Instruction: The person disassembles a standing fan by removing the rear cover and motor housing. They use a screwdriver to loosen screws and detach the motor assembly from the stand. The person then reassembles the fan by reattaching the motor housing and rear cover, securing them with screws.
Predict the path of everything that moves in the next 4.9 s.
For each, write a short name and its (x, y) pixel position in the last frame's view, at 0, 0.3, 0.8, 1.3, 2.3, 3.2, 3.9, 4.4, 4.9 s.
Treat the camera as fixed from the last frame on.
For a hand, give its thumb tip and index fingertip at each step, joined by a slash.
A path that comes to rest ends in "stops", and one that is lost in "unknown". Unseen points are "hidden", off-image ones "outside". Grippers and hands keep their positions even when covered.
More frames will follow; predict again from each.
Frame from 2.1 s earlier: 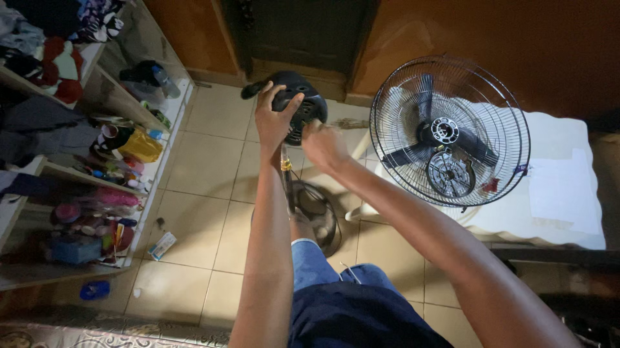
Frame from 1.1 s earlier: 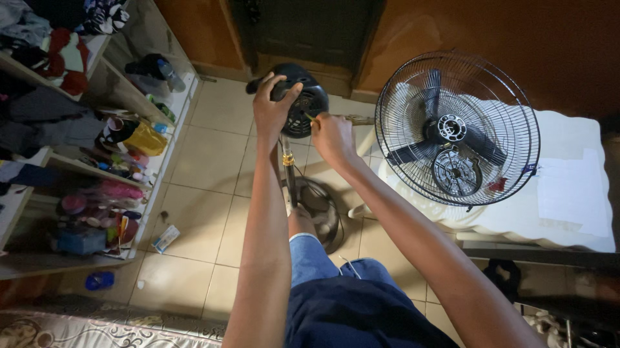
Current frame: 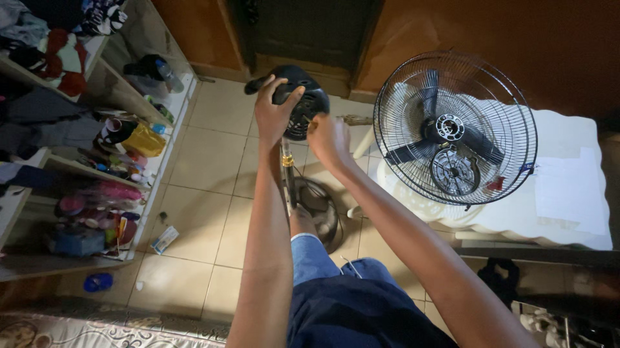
black plastic motor cover: (299, 101) (298, 101) (298, 100) (299, 100) (300, 103) (300, 104) (300, 107) (298, 135) (316, 185)
small yellow screwdriver: (313, 124) (311, 124) (311, 119) (312, 122) (317, 130) hidden (317, 138) (345, 183) hidden
left hand: (300, 91)/(283, 81) (299, 91)/(282, 82) (300, 91)/(282, 81) (302, 92)/(285, 82) (303, 95)/(285, 85) (303, 96)/(285, 86) (305, 100)/(287, 89) (306, 134)/(288, 121) (309, 192)/(281, 181)
right hand: (314, 125)/(314, 126) (310, 127)/(311, 128) (314, 121)/(313, 122) (313, 124)/(314, 126) (314, 135)/(319, 133) (318, 139)/(312, 126) (316, 141)/(315, 130) (347, 175)/(343, 175) (357, 193)/(329, 198)

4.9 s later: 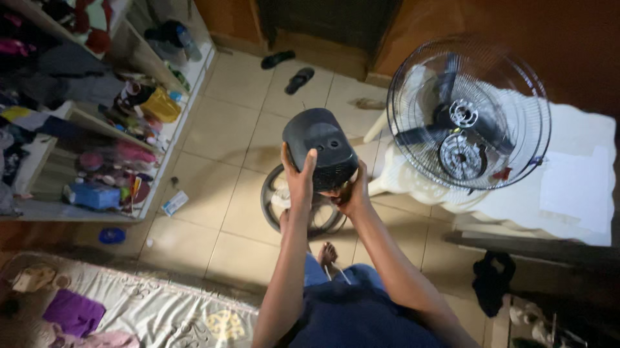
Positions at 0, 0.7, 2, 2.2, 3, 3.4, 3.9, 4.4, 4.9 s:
black plastic motor cover: (321, 150) (326, 192) (420, 228) (458, 239) (552, 241) (562, 230) (549, 221) (559, 190) (559, 190)
left hand: (312, 153)/(285, 143) (325, 221)/(289, 195) (435, 273)/(390, 217) (462, 287)/(433, 220) (574, 245)/(560, 197) (570, 236)/(559, 197) (551, 224)/(549, 189) (502, 240)/(499, 225) (360, 222)/(358, 216)
right hand: (361, 162)/(333, 167) (369, 203)/(342, 205) (433, 258)/(418, 250) (455, 266)/(441, 256) (547, 252)/(536, 243) (563, 243)/(552, 235) (561, 243)/(552, 236) (501, 252)/(493, 258) (413, 217)/(404, 220)

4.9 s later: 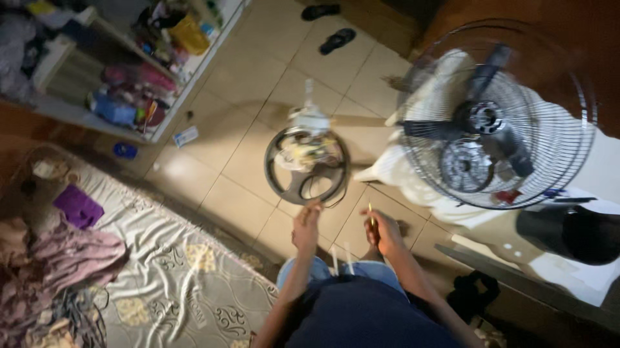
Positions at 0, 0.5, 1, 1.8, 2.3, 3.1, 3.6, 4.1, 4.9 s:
small yellow screwdriver: (372, 220) (330, 146) (288, 102) hidden hidden (244, 188) (318, 188) hidden hidden
metal fan motor with wires: (310, 137) (310, 137) (298, 129) (324, 162) (331, 191) (262, 230) (207, 207) (188, 237) (230, 237)
fan stand pole with round base: (307, 167) (307, 167) (307, 167) (307, 167) (307, 167) (307, 167) (307, 167) (286, 166) (289, 170)
left hand: (318, 209)/(319, 203) (263, 150)/(269, 145) (286, 164)/(288, 157) (303, 159)/(307, 143) (289, 197)/(300, 168) (250, 221)/(260, 204) (226, 213)/(231, 199) (212, 238)/(212, 227) (238, 246)/(236, 238)
right hand: (371, 213)/(362, 215) (313, 143)/(320, 143) (268, 127)/(287, 102) (296, 152)/(310, 122) (331, 195)/(347, 167) (254, 186)/(259, 176) (309, 181)/(313, 178) (292, 159)/(299, 153) (288, 158)/(301, 160)

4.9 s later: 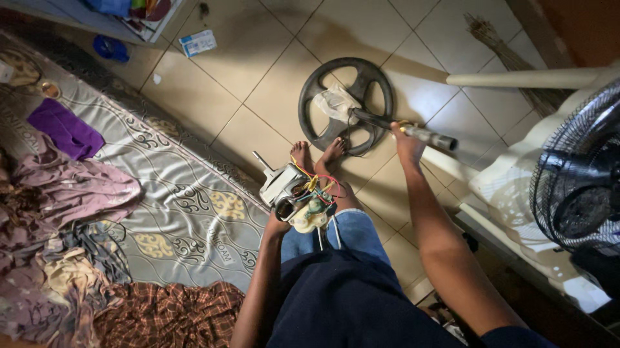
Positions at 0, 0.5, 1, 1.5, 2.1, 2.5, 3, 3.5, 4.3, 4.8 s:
small yellow screwdriver: hidden (401, 183) hidden hidden hidden hidden (476, 269) (353, 167) (359, 152) (368, 132)
metal fan motor with wires: (296, 196) (342, 195) (473, 240) (484, 210) (489, 201) (499, 209) (510, 204) stops
left hand: (305, 209)/(303, 198) (321, 192)/(325, 178) (425, 217)/(437, 205) (444, 202)/(446, 194) (452, 196)/(455, 180) (458, 205)/(457, 177) (437, 212)/(437, 184) (367, 169)/(368, 166) (369, 156)/(353, 132) (377, 123)/(383, 125)
right hand: (389, 122)/(401, 127) (400, 176)/(396, 175) (487, 256)/(481, 244) (492, 217)/(491, 211) (497, 211)/(502, 215) (509, 230)/(500, 229) (502, 261)/(484, 255) (384, 153)/(404, 148) (398, 138)/(404, 118) (392, 125)/(387, 123)

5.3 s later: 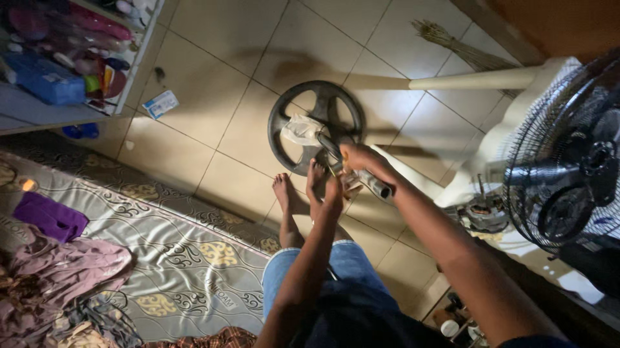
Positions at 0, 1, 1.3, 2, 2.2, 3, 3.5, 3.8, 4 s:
left hand: (334, 166)/(341, 161) (343, 163)/(350, 158) (341, 166)/(347, 160) (337, 167)/(342, 159) (337, 169)/(342, 161) (340, 168)/(343, 157) (347, 166)/(349, 157) (350, 170)/(355, 166) (351, 167)/(359, 169)
right hand: (342, 172)/(345, 158) (346, 155)/(350, 156) (348, 160)/(350, 150) (365, 153)/(361, 158) (346, 158)/(353, 152) (347, 160)/(354, 158) (351, 162)/(358, 161) (355, 173)/(356, 163) (356, 170)/(359, 164)

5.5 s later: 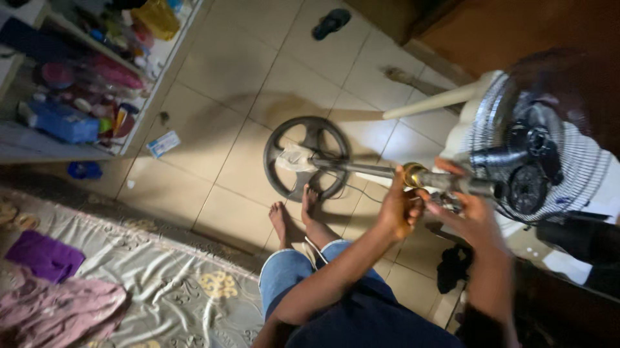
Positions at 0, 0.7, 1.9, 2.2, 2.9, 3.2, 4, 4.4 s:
small yellow screwdriver: hidden (419, 146) (328, 170) (346, 175) hidden hidden hidden hidden
fan stand pole with round base: (349, 167) (333, 169) (351, 160) (341, 165) (329, 157) (330, 162) stops
left hand: (396, 169)/(422, 195) (436, 174)/(434, 148) (338, 158)/(342, 168) (345, 152)/(350, 163) (334, 162)/(349, 172) (340, 171)/(343, 168) (340, 174)/(340, 164) (340, 172)/(340, 163)
right hand: (433, 209)/(437, 178) (362, 167)/(369, 150) (444, 175)/(452, 171) (421, 192)/(417, 189) (368, 178)/(366, 156) (353, 175)/(348, 158) (347, 177)/(355, 158) (345, 177)/(351, 168)

